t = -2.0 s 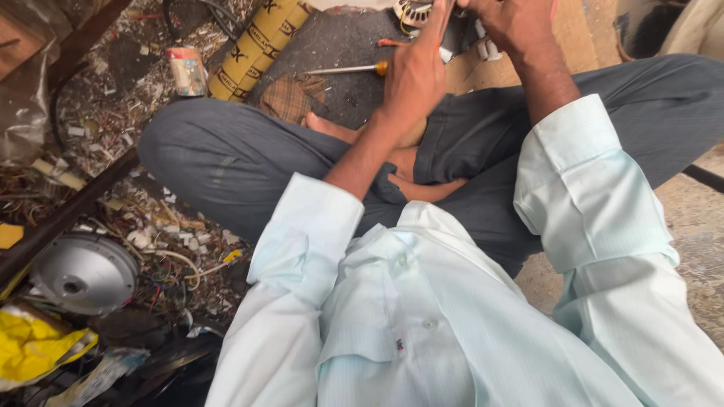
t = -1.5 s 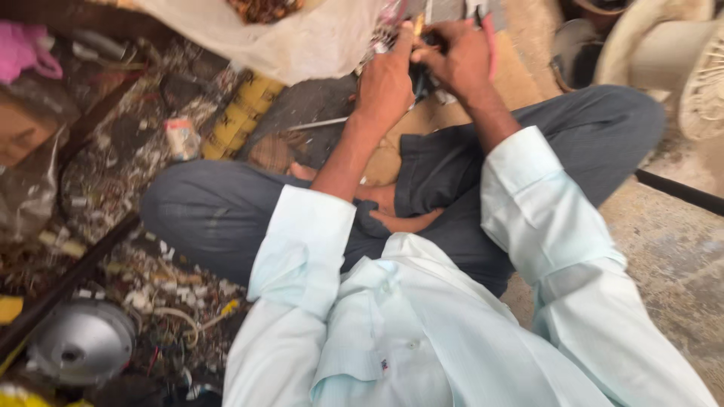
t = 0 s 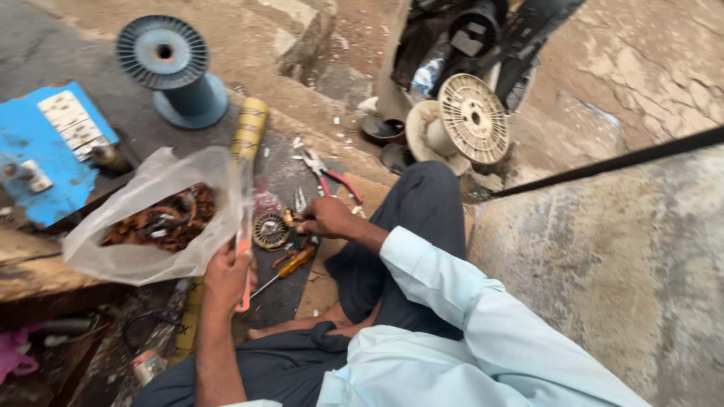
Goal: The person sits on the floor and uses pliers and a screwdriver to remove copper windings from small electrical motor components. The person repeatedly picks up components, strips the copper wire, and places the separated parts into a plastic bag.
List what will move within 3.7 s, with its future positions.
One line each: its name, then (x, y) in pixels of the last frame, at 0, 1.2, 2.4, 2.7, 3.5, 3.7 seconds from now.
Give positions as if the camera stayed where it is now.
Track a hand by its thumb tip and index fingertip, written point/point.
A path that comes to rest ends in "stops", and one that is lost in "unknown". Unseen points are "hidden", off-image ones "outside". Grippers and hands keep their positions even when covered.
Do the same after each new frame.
orange-handled saw blade: (244, 251) (237, 293) stops
left hand: (248, 259)/(242, 248) (290, 244)/(277, 231) (289, 240)/(276, 229) (293, 238)/(279, 233) (279, 232)/(278, 238) (276, 231)/(278, 237)

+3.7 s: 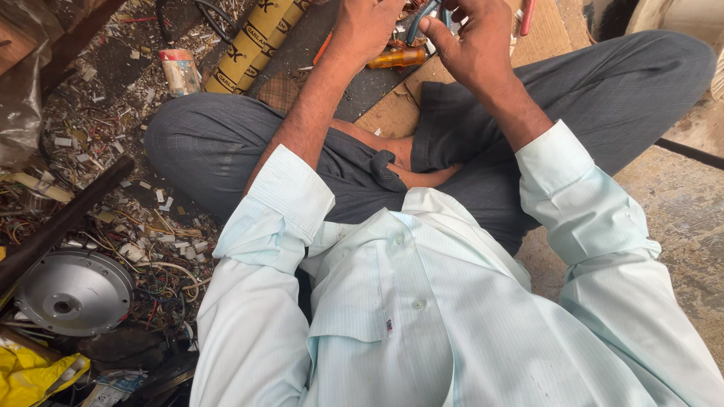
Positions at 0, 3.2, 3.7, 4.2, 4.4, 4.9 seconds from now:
bundle of copper windings: hidden (417, 26) (434, 40) (456, 57) (483, 60) (461, 22)
left hand: outside/(394, 6) (392, 17)/(392, 11) (405, 14)/(395, 27) (435, 40)/(437, 35) (457, 48)/(465, 40) (442, 27)/(452, 5)
right hand: (422, 26)/(436, 3) (444, 26)/(453, 24) (439, 11)/(447, 28) (473, 41)/(481, 74) (473, 44)/(463, 74) (482, 25)/(497, 47)

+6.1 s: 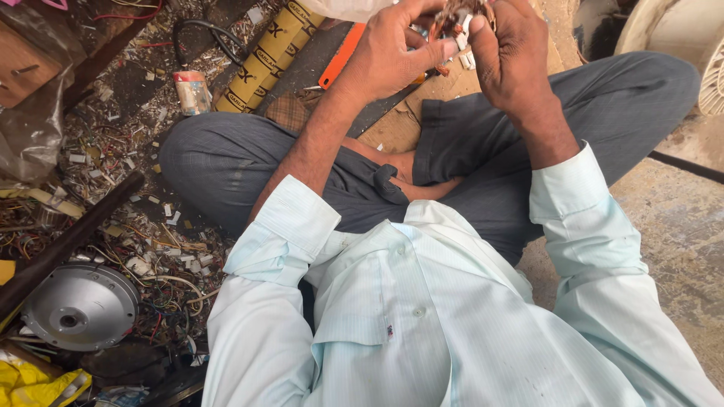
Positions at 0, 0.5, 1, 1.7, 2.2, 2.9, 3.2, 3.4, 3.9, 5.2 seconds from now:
red-handled pliers: (515, 19) (515, 19) (515, 19) (515, 19) (515, 19) (515, 19) outside outside outside outside
bundle of copper windings: (459, 16) (469, 38) (454, 46) (449, 92) outside outside outside outside outside hidden
left hand: (452, 41)/(444, 9) (444, 54)/(432, 48) (455, 67)/(459, 30) (444, 115)/(451, 79) (354, 40)/(348, 16) (393, 46)/(392, 18) (434, 61)/(437, 23) (486, 52)/outside (450, 7)/outside (450, 32)/(444, 25)
right hand: (478, 18)/(478, 28) (495, 36)/(496, 71) (473, 46)/(476, 54) (473, 92)/(475, 108) outside/(481, 4) outside outside outside outside outside

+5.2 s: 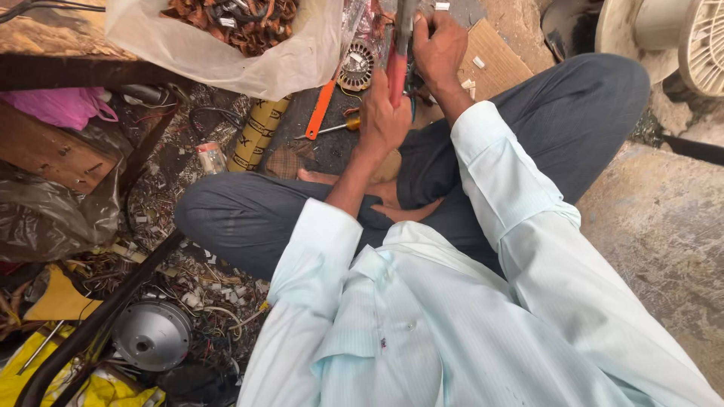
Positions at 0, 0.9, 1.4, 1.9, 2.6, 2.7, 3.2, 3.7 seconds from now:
red-handled pliers: (399, 57) (398, 60) (314, 114) (296, 128) stops
bundle of copper windings: hidden hidden (382, 27) (388, 105) (325, 99) (328, 101) (323, 112) (329, 131)
small yellowish wire scrap: hidden hidden (399, 6) (399, 6) outside (411, 3) (404, 79) (371, 119)
left hand: (397, 94)/(393, 88) (397, 94)/(389, 89) (318, 141)/(296, 129) (376, 130)/(356, 84) (343, 100)/(337, 79) (345, 101)/(339, 80) (341, 116)/(337, 93) (348, 144)/(336, 116)
right hand: (419, 17)/(427, 29) (420, 13)/(428, 20) (413, 22)/(419, 28) (424, 103)/(428, 100) outside outside (411, 78)/(399, 67) (378, 120)/(377, 112)

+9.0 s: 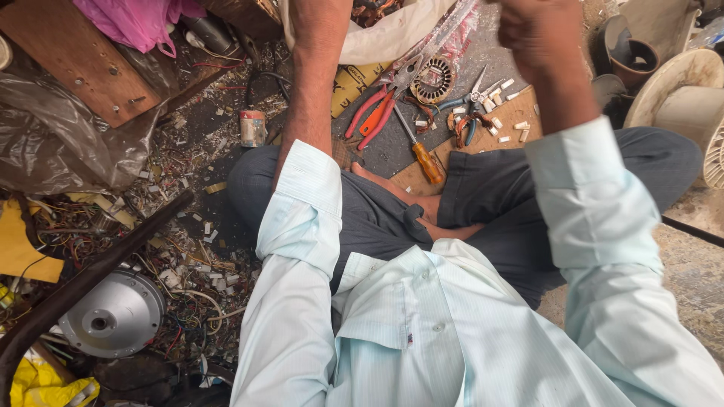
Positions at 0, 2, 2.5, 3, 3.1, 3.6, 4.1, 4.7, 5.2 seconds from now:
clear plastic bag of copper scrap: (379, 25) (369, 9) outside outside outside outside outside outside outside
left hand: outside outside outside outside (393, 1)/outside (378, 8)/outside outside (372, 6)/outside (381, 49)/(395, 24)
right hand: outside/(528, 9) outside (396, 2)/outside (429, 20)/(414, 3) (434, 23)/(422, 3) (414, 9)/outside (418, 21)/(417, 6) (517, 17)/(533, 35) (457, 23)/(463, 32)

